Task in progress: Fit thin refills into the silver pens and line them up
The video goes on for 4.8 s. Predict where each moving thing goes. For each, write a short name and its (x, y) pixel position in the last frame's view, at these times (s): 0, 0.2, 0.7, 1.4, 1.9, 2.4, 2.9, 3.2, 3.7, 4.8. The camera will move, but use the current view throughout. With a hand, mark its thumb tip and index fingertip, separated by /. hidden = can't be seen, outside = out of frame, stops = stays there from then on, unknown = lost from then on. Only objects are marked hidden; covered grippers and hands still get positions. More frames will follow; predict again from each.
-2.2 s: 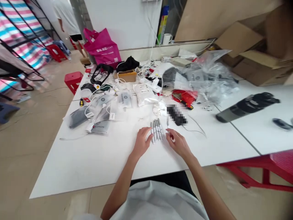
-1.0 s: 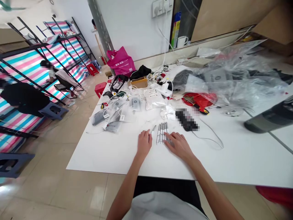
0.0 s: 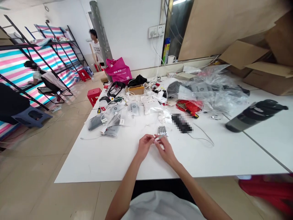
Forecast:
silver pen with white barrel: (157, 137) (158, 137) (152, 132) (149, 134) (149, 135) (149, 134) (149, 137) (150, 135) (150, 136) (158, 137)
left hand: (153, 138)/(153, 138) (153, 138)/(152, 137) (147, 134)/(149, 131) (147, 132)/(147, 131) (148, 132)/(149, 132) (146, 131)/(149, 129) (147, 133)/(146, 132) (149, 133)/(148, 128) (149, 134)/(147, 135) (138, 128)/(140, 126)
right hand: (157, 142)/(155, 137) (158, 136)/(155, 136) (152, 135)/(150, 138) (151, 139)/(150, 138) (152, 139)/(150, 139) (153, 139)/(151, 139) (151, 140)/(150, 139) (152, 138)/(151, 137) (152, 138)/(152, 137) (155, 136)/(154, 135)

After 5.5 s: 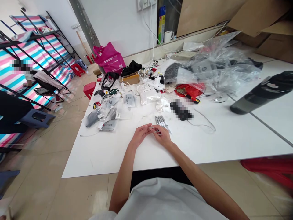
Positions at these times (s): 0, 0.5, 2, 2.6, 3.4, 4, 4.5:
thin dark refill: (152, 128) hidden (149, 128) (150, 131) (152, 128) (153, 126) (148, 124)
left hand: (147, 126)/(152, 124) (144, 123)/(152, 124) (145, 127)/(149, 125) (139, 121)/(150, 123) (141, 122)/(151, 124) (141, 125)/(142, 125) (134, 123)/(134, 123)

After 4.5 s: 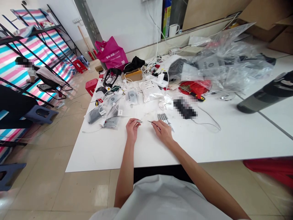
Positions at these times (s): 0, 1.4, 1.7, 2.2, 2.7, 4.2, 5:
thin dark refill: (151, 122) (150, 124) (150, 124) (149, 124) (148, 124) (140, 120) (140, 120)
left hand: (136, 121)/(136, 121) (147, 123)/(147, 122) (149, 124)/(149, 123) (140, 120)/(139, 116) (140, 120)/(139, 119) (136, 120)/(135, 119) (137, 120)/(138, 118)

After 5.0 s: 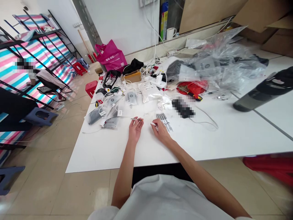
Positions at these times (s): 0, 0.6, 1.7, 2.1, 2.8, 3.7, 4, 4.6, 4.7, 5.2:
silver pen with white barrel: (154, 125) (155, 124) (162, 123) (157, 126) (157, 128) (157, 125) (157, 126) (155, 126) stops
grey pen front section: (134, 120) (143, 121) (144, 120) (146, 121) (147, 122) (143, 120) (143, 120) (143, 120) (141, 120) (140, 120)
thin dark refill: (140, 120) (146, 125) hidden hidden hidden (147, 125) (147, 125) (147, 125) (146, 124) (145, 123)
left hand: (137, 120)/(137, 118) (145, 122)/(147, 121) (148, 123)/(149, 122) (149, 124)/(150, 122) (150, 124)/(152, 123) (146, 122)/(148, 121) (147, 123)/(148, 121) (147, 124)/(148, 122) (146, 122)/(146, 121) (143, 121)/(143, 119)
right hand: (152, 125)/(152, 123) (153, 124)/(154, 121) (164, 120)/(162, 114) (154, 125)/(152, 124) (153, 127)/(151, 125) (155, 124)/(154, 124) (153, 125)/(153, 124) (151, 126)/(150, 126) stops

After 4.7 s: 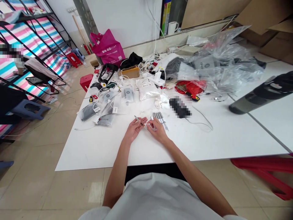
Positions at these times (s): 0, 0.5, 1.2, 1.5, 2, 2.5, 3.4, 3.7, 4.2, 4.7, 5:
silver pen with white barrel: (151, 125) (149, 125) (152, 125) (152, 124) (153, 124) (152, 122) (153, 122) (154, 122) (153, 122) (159, 116) (157, 120)
grey pen front section: (136, 118) (135, 118) (132, 117) (132, 118) (133, 119) (135, 119) (133, 120) (133, 120) (133, 120) (129, 118) (130, 119)
left hand: (141, 121)/(142, 119) (139, 119)/(139, 117) (136, 118)/(136, 117) (137, 118)/(136, 118) (137, 118)/(136, 118) (141, 119)/(143, 118) (140, 119)/(144, 119) (139, 118)/(143, 119) (139, 118)/(143, 120) (134, 117)/(137, 117) (136, 117)/(139, 117)
right hand: (148, 125)/(146, 124) (147, 126)/(145, 124) (148, 124)/(146, 123) (148, 123)/(147, 122) (150, 123)/(148, 121) (149, 123)/(147, 121) (150, 121)/(149, 120) (151, 121)/(148, 120) (149, 121)/(148, 120) (162, 117)/(160, 111) (152, 120)/(150, 118)

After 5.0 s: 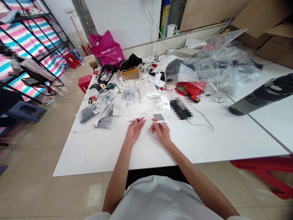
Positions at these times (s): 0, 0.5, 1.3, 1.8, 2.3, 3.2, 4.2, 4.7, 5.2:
silver pen with white barrel: (158, 122) (149, 131) (148, 132) (149, 130) (148, 129) (144, 133) (158, 121) (151, 125) (151, 124)
left hand: (137, 120)/(140, 120) (139, 120)/(144, 121) stops
right hand: (154, 123)/(151, 121) (143, 129)/(140, 127) (142, 131)/(139, 129) (143, 129)/(140, 128) (144, 128)/(142, 126) (140, 132)/(137, 131) (155, 121)/(154, 121) (151, 126)/(149, 123) (150, 126)/(149, 123)

